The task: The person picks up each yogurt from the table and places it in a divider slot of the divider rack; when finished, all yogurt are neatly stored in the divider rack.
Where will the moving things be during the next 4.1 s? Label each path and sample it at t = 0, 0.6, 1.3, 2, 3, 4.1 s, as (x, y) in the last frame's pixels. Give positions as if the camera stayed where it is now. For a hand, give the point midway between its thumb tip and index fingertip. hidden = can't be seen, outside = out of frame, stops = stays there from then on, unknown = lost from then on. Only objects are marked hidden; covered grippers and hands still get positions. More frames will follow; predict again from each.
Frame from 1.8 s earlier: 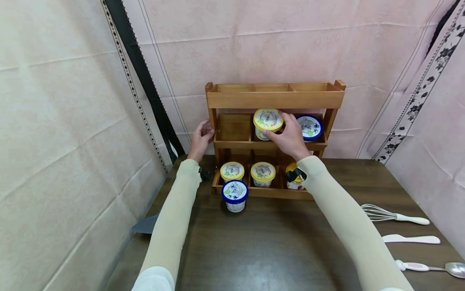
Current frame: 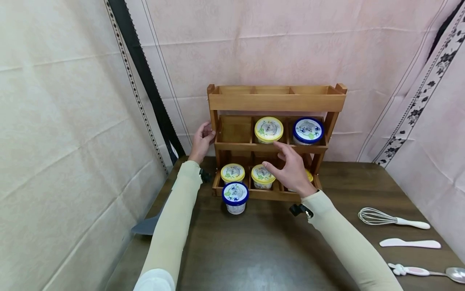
yogurt cup with blue lid: (235, 197) (235, 197) (235, 197) (235, 196) (236, 181) (233, 132)
right hand: (267, 153) (249, 173) (238, 188) (236, 194) (238, 179) (235, 131)

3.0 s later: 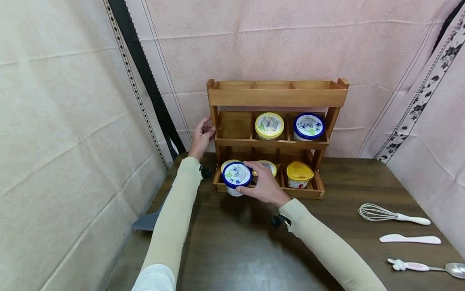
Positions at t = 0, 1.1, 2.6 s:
yogurt cup with blue lid: (236, 178) (233, 129) (231, 126)
right hand: (238, 175) (235, 127) (232, 126)

